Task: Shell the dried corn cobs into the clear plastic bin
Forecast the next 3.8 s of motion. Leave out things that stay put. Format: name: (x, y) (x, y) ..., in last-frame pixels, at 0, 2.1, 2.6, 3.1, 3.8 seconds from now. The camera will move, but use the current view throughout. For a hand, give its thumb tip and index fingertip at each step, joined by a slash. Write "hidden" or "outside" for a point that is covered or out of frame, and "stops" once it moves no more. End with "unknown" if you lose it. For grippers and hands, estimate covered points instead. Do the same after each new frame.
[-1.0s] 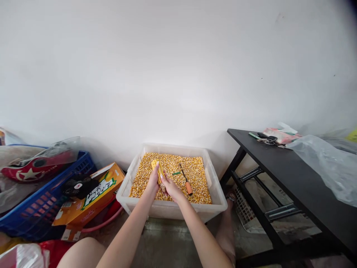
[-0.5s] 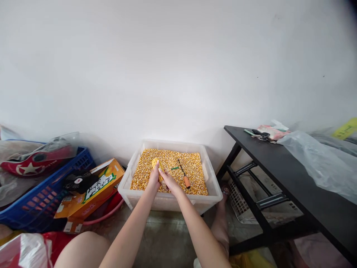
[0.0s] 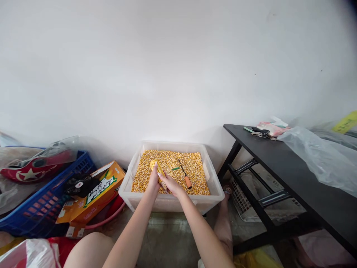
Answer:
left hand: (158, 162)/(162, 164) (156, 165)/(159, 166) (160, 165)/(160, 165) (160, 163)/(162, 164) (165, 164)/(167, 166)
right hand: (160, 173)/(156, 172) (162, 171)/(158, 183) (161, 172)/(157, 173) (162, 170)/(158, 171) (165, 168)/(159, 171)

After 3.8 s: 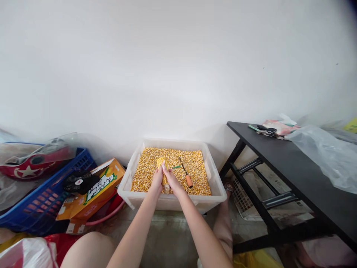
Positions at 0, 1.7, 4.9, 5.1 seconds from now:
yellow dried corn cob: (163, 171) (165, 176) (164, 159) (166, 157)
left hand: (166, 163)/(167, 165) (163, 164)/(167, 165) (167, 149)/(168, 155) (169, 149)/(171, 154)
right hand: (165, 167)/(159, 170) (165, 163)/(160, 164) (167, 157)/(168, 160) (169, 158)/(171, 154)

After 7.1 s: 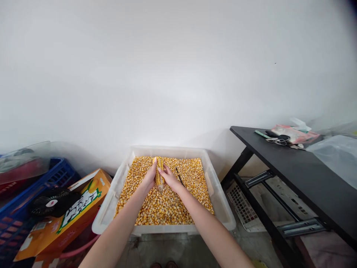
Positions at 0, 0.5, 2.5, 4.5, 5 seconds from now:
yellow dried corn cob: (159, 173) (160, 173) (158, 170) (172, 164) (164, 165)
right hand: (158, 169)/(159, 165) (160, 168)/(158, 166) (158, 168)/(159, 161) (174, 174)/(174, 161) (168, 168)/(163, 162)

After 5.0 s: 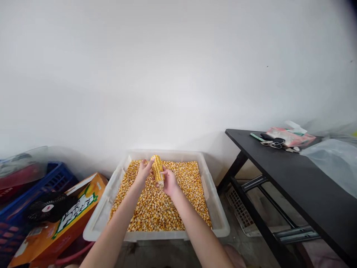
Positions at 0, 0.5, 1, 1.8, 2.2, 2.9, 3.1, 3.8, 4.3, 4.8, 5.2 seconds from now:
yellow dried corn cob: (158, 170) (150, 174) (148, 173) (148, 174) (146, 174) (154, 177) (154, 177) (158, 181) (160, 183) stops
left hand: (152, 160)/(152, 160) (146, 162)/(153, 168) (143, 162)/(148, 167) unknown
right hand: (161, 173)/(157, 167) (149, 180)/(151, 168) (152, 175)/(151, 168) (151, 180)/(151, 170) (154, 172)/(149, 170) (155, 173)/(153, 168) (154, 174)/(153, 169) (157, 170)/(154, 170) (159, 168)/(158, 171) (162, 166)/(158, 165) (165, 165)/(159, 167)

